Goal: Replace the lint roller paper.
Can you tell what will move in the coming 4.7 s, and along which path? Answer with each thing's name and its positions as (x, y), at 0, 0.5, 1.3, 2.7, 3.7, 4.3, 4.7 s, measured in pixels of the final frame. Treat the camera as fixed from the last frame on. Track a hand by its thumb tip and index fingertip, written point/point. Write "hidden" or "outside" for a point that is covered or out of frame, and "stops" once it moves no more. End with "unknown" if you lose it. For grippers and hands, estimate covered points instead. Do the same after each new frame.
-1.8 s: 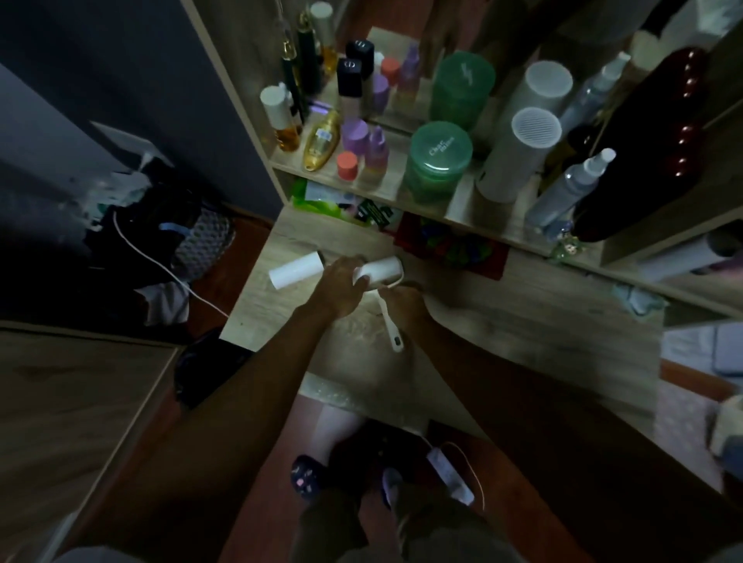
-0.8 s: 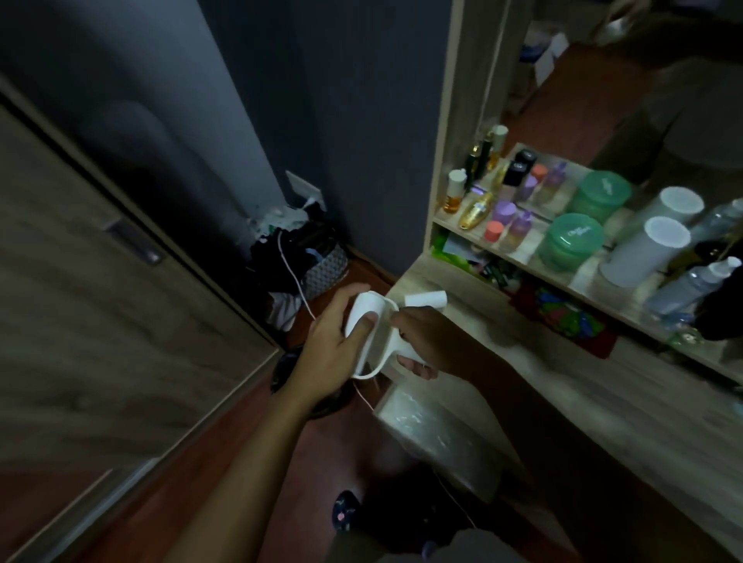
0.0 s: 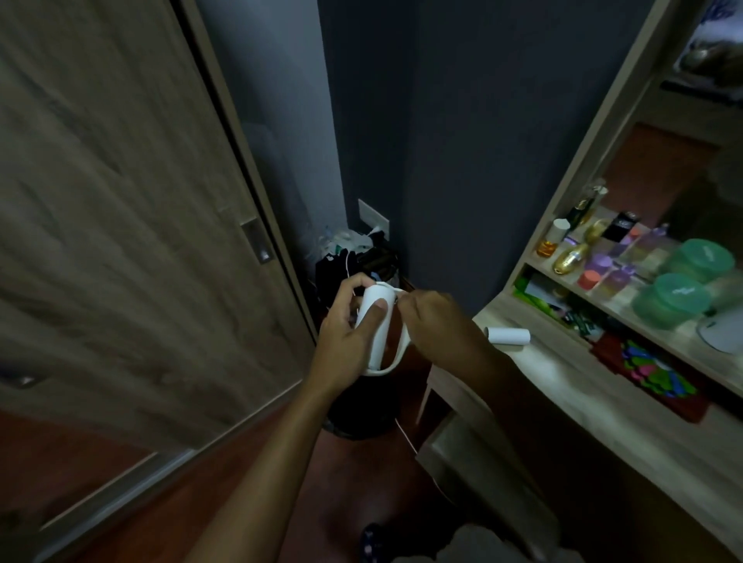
white lint roller handle: (405, 338) (483, 296) (546, 290) (579, 374) (612, 366) stops
white lint paper roll: (375, 323) (447, 287) (507, 285) (519, 346) (526, 365) (524, 374) (520, 371)
left hand: (382, 302)/(378, 283) (457, 266)/(456, 245) (517, 265)/(519, 255) (524, 325)/(518, 319) (545, 356)/(526, 349) (550, 363)/(525, 360) (549, 357)/(523, 356)
right hand: (403, 317)/(406, 324) (470, 289)/(470, 277) (523, 277)/(522, 277) (584, 368)/(577, 378) (535, 357)/(529, 357) (536, 361)/(525, 356) (539, 363)/(529, 355)

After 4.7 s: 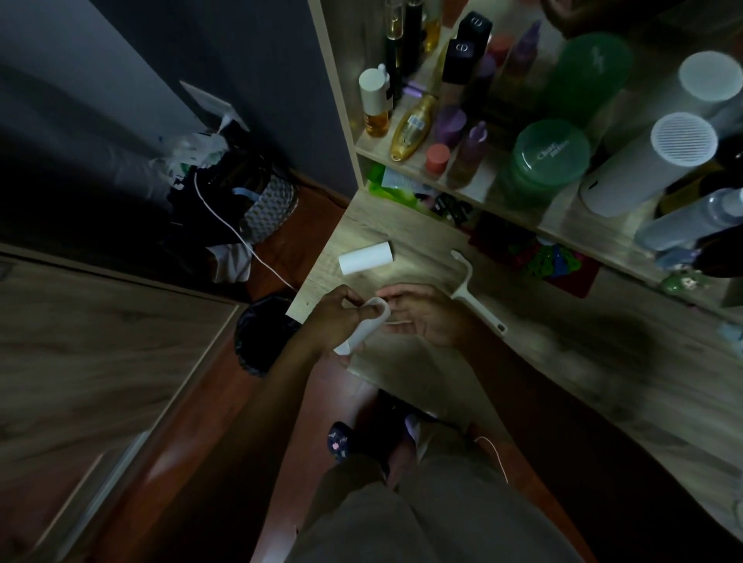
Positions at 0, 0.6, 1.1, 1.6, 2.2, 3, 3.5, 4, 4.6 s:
white lint paper roll: (363, 326) (363, 326) (362, 331) (363, 333) (361, 333) (365, 331) (365, 328) (367, 316) (352, 308)
left hand: (389, 303)/(366, 304) (385, 306)/(366, 307) (386, 308)/(364, 309) (386, 312)/(367, 313) (384, 312)/(369, 312) (389, 311)/(375, 315) (386, 309)/(375, 312) (380, 292)/(380, 282) (352, 282)/(347, 280)
right hand: (388, 304)/(377, 296) (389, 302)/(381, 297) (387, 307)/(377, 302) (384, 310)/(372, 296) (392, 312)/(378, 302) (388, 314)/(376, 306) (391, 310)/(383, 301) (413, 270)/(430, 262) (403, 262)/(415, 248)

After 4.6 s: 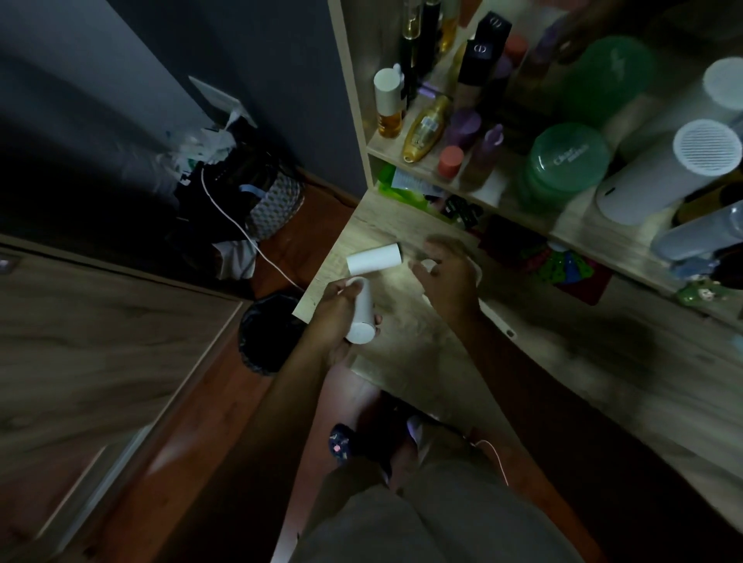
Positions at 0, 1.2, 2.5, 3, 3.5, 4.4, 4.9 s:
white lint paper roll: (361, 310) (355, 292) (352, 301) (329, 307) (309, 313) (278, 365) (298, 350)
round white end cap: (361, 333) (382, 319) (389, 340) (400, 304) (390, 314) (398, 313) (398, 313)
left hand: (362, 284)/(356, 282) (356, 273)/(336, 281) (358, 290)/(333, 295) (325, 298)/(305, 305) (278, 304)/(279, 320) (240, 388)/(237, 394) unknown
right hand: (413, 265)/(426, 251) (381, 322)/(384, 302) (388, 331)/(379, 319) (395, 309)/(398, 301) (374, 314)/(376, 313) (259, 369)/(265, 359) (286, 356)/(290, 345)

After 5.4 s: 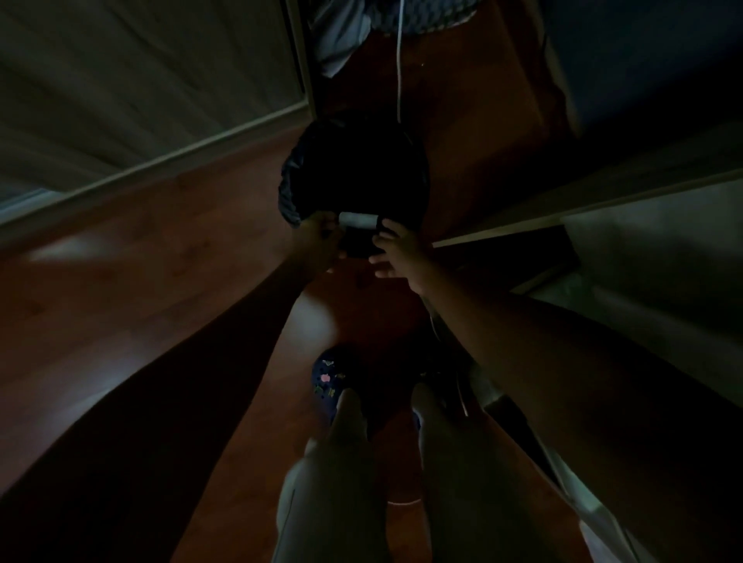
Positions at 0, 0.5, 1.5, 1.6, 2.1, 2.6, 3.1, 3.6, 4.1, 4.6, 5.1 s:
left hand: (339, 226)/(333, 217) outside outside outside unknown
right hand: (377, 240)/(384, 221) outside outside outside unknown

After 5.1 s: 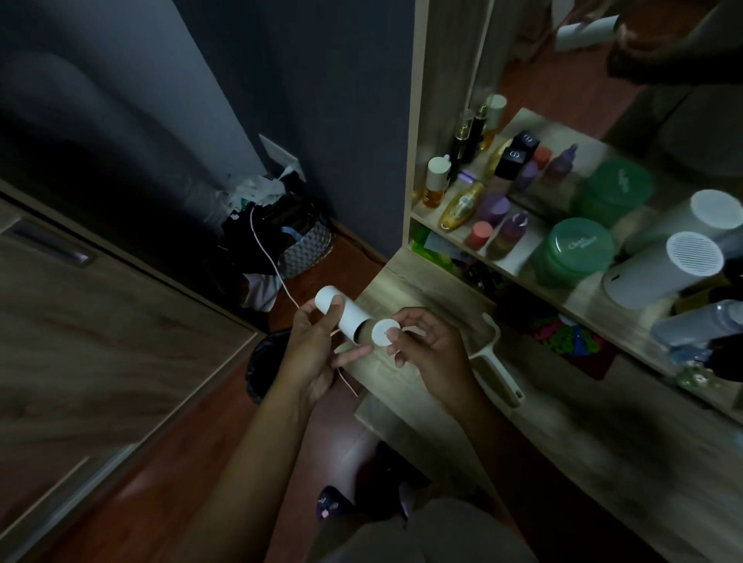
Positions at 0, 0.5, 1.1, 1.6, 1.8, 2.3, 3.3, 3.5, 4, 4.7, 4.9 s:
white lint roller handle: (489, 353) (489, 353) (489, 353) (489, 353) (489, 353) (489, 353) (477, 352) (447, 343) (394, 331) stops
round white end cap: (384, 333) (376, 335) (373, 338) (370, 340) (374, 341) (370, 347) (361, 359) (354, 356) (346, 357) hidden hidden
left hand: (343, 296)/(332, 296) (349, 295)/(341, 297) (348, 297)/(338, 295) (348, 300)/(334, 287) (355, 304)/(341, 282) (362, 304)/(342, 278) (352, 318)/(335, 294) (340, 317)/(323, 294) (335, 318)/(322, 289) (336, 325)/(327, 290) (343, 327)/(332, 292)
right hand: (388, 331)/(392, 324) (379, 334)/(381, 324) (379, 334)/(388, 330) (376, 335)/(391, 335) (381, 337)/(395, 336) (418, 335)/(427, 335) (469, 343)/(471, 360) (445, 325)/(434, 338) (389, 321)/(406, 335) (379, 305)/(391, 326) (384, 302)/(396, 325)

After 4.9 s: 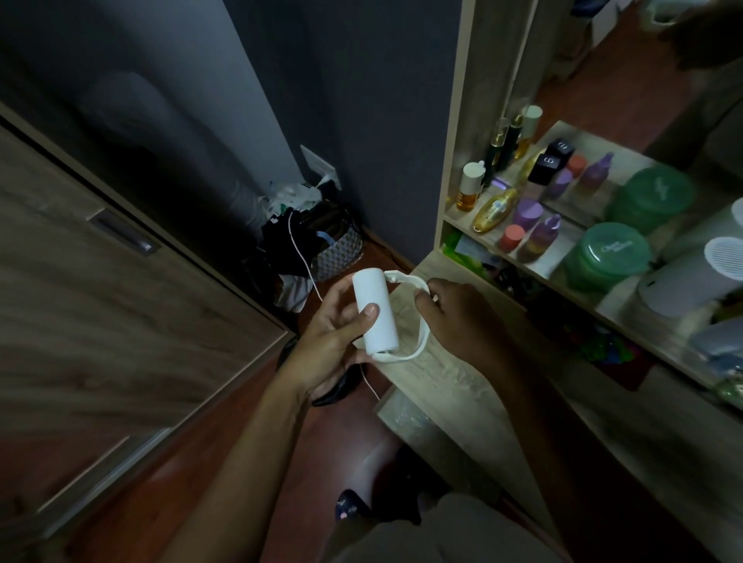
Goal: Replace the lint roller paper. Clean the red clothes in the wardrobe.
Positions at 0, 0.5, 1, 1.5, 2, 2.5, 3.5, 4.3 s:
white lint roller handle: (425, 316) (425, 334) (427, 338) (428, 338) (390, 321) (133, 287) outside outside
white lint paper roll: (375, 310) (384, 331) (387, 335) (389, 334) (353, 315) (151, 259) (39, 162) outside
wooden sliding wardrobe door: (107, 308) (107, 308) (107, 308) (107, 308) (107, 308) (107, 308) outside outside
left hand: (380, 309)/(370, 279) (386, 334)/(376, 294) (392, 340)/(377, 292) (397, 341)/(369, 276) (360, 319)/(338, 257) (144, 258)/(136, 239) (104, 223)/(106, 238) outside
right hand: (417, 291)/(428, 313) (417, 298)/(426, 317) (417, 296)/(427, 313) (425, 289)/(422, 302) (385, 263)/(387, 284) (182, 259)/(208, 291) (50, 200)/(58, 200) outside/(0, 211)

